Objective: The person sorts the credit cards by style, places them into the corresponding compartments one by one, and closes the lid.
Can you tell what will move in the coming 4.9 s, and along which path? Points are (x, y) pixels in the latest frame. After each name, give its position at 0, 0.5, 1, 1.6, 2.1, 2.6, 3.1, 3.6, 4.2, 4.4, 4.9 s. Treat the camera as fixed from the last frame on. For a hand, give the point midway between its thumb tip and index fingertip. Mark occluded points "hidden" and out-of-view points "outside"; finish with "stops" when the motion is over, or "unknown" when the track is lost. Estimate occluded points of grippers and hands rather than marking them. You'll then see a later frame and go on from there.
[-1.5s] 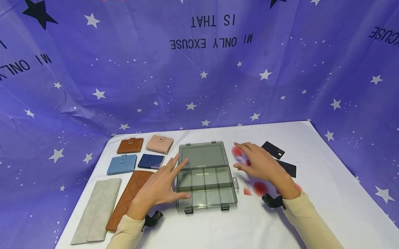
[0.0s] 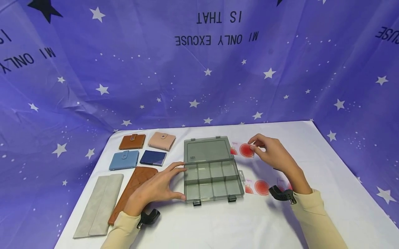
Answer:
red and white credit card: (243, 150) (207, 167) (199, 173) (198, 173) (197, 171) (197, 171) (197, 171) (197, 171) (197, 171) (197, 171) hidden
red and white credit card: (243, 150) (243, 150) (243, 150) (243, 150) (243, 150) (243, 150) (246, 149) (246, 150) (220, 151) (209, 164) (198, 171)
right hand: (249, 148) (213, 164) (206, 170) (202, 171) (228, 147) (247, 148) (251, 152) (253, 146) (228, 148) (215, 160) (206, 168)

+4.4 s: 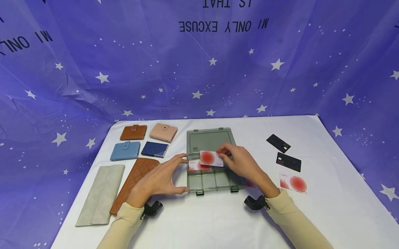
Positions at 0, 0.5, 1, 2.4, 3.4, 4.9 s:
red and white credit card: (212, 158) (201, 165) stops
red and white credit card: (253, 183) (253, 183) (253, 183) (260, 182) (266, 169) (205, 163)
right hand: (218, 154) (208, 162) (205, 164) (265, 184) (270, 167) (210, 161)

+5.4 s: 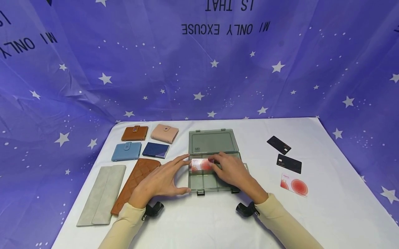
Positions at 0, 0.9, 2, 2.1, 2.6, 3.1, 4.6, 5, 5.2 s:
red and white credit card: (294, 185) (294, 185) (295, 185) (295, 185) (272, 162) (237, 153) (201, 165) stops
right hand: (207, 164) (258, 156) (304, 189) (304, 186) (283, 161) (246, 151) (209, 164) (217, 159) (237, 153)

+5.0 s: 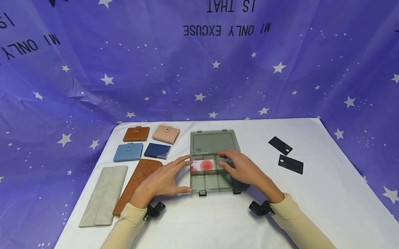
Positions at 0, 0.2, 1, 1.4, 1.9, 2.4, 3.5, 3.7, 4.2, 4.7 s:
black credit card: (291, 164) (291, 164) (291, 164) (291, 165) (278, 156) (235, 159) (205, 181) stops
right hand: (218, 159) (239, 153) (297, 166) (296, 169) (287, 155) (244, 157) (211, 179) (211, 180) (238, 153) (280, 144)

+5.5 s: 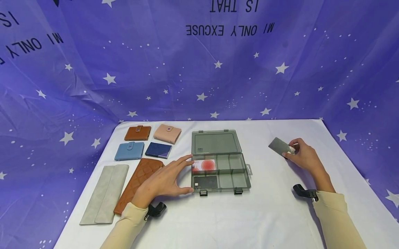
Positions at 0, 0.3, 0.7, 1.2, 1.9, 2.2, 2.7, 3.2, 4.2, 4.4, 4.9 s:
translucent gray compartment box with hinged lid: (218, 163) (218, 163) (218, 163) (218, 163) (218, 163) (218, 163) (218, 163) (218, 163) (221, 171) stops
black credit card: (281, 147) (277, 147) (256, 149) (223, 168) (208, 182) stops
right hand: (287, 150) (283, 146) (263, 148) (230, 167) (212, 179) (210, 181) (225, 145) (239, 136) (238, 168) (236, 184) (234, 187)

